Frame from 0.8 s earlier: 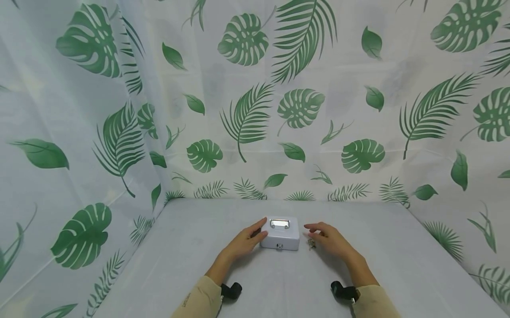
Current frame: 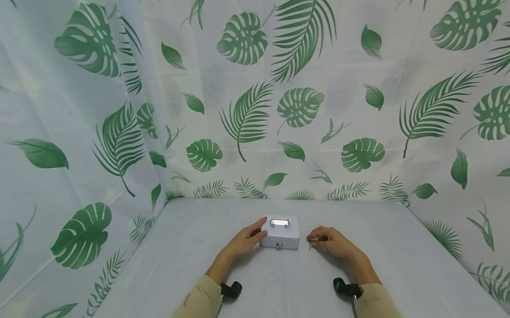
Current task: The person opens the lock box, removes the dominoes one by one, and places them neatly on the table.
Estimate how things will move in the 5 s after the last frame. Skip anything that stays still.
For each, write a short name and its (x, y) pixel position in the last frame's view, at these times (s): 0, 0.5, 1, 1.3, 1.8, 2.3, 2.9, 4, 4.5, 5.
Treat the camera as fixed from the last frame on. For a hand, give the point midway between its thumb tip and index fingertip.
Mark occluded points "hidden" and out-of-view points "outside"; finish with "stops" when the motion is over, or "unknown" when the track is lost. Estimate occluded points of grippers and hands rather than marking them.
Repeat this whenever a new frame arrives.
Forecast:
small silver keys on a ring: (311, 243) (309, 244) (309, 244) (309, 246) (309, 247) (309, 246) (310, 244) (309, 239) (309, 236) (309, 232)

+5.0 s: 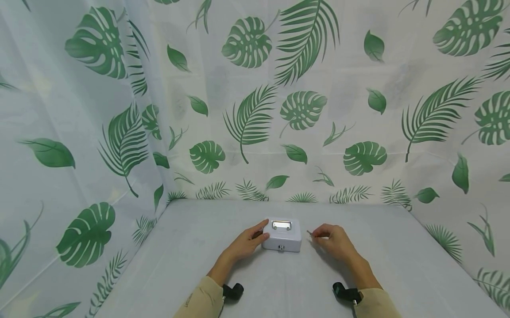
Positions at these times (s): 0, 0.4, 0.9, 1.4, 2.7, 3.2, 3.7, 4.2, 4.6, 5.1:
small silver keys on a ring: (311, 234) (312, 228) (307, 220) (304, 219) (291, 231) (289, 237) (286, 240) (285, 245) stops
right hand: (322, 236) (322, 230) (317, 222) (313, 221) (301, 234) (298, 239) (296, 243) (296, 247) (294, 250) (294, 253)

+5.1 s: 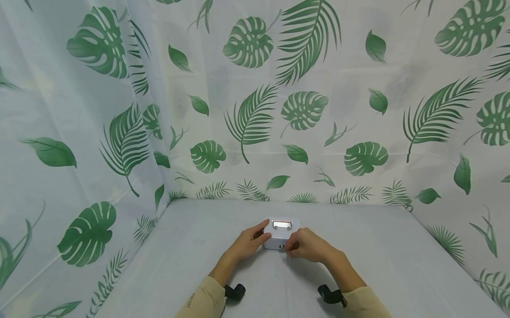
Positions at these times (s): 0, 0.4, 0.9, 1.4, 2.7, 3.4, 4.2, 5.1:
small silver keys on a ring: (284, 248) (284, 250) (284, 248) (286, 252) (282, 256) stops

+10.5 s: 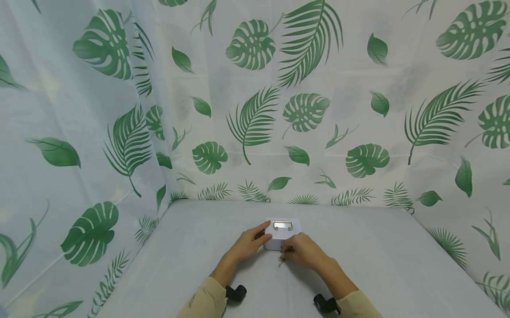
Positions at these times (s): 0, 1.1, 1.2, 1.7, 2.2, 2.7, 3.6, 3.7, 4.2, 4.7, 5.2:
right hand: (291, 255) (291, 255) (292, 255) (292, 255) (293, 256) (292, 256) (291, 255) (291, 252) (298, 228) (299, 224) (301, 224)

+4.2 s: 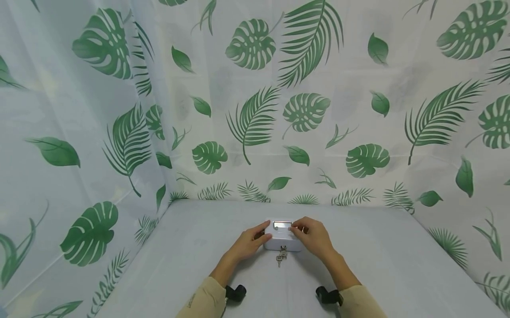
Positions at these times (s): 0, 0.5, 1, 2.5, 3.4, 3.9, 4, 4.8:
left hand: (279, 227) (279, 226) (280, 223) (279, 229) (278, 226) (278, 221) (277, 220) (276, 211)
right hand: (298, 228) (299, 224) (301, 224) (302, 231) (303, 224) (303, 219) (304, 218) (306, 215)

